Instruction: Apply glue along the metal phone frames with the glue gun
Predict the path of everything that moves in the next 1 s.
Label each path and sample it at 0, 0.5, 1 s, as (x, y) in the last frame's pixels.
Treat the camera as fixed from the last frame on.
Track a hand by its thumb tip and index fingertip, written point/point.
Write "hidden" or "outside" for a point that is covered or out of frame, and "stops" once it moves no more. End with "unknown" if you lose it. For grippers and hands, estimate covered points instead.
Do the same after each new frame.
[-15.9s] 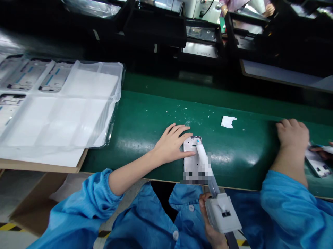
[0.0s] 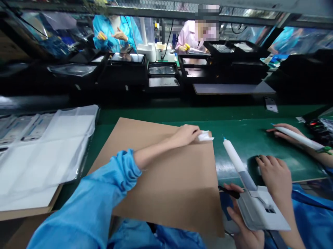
gray glue gun: (256, 204) (242, 196) (233, 179)
white paper scrap: (204, 136) (194, 140) (191, 140)
left hand: (203, 132)/(198, 137) (192, 153)/(194, 142) (191, 151)/(193, 144)
right hand: (260, 166)/(253, 162) (245, 165)/(239, 159) (226, 182)/(219, 175)

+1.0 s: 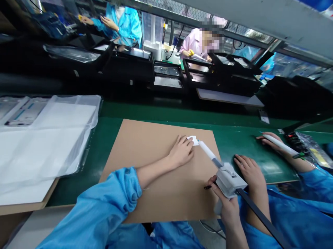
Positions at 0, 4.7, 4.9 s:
gray glue gun: (228, 178) hidden (220, 235)
white paper scrap: (193, 140) (189, 134) (189, 134)
left hand: (192, 151)/(194, 144) (166, 175)/(164, 155) (167, 176)/(164, 155)

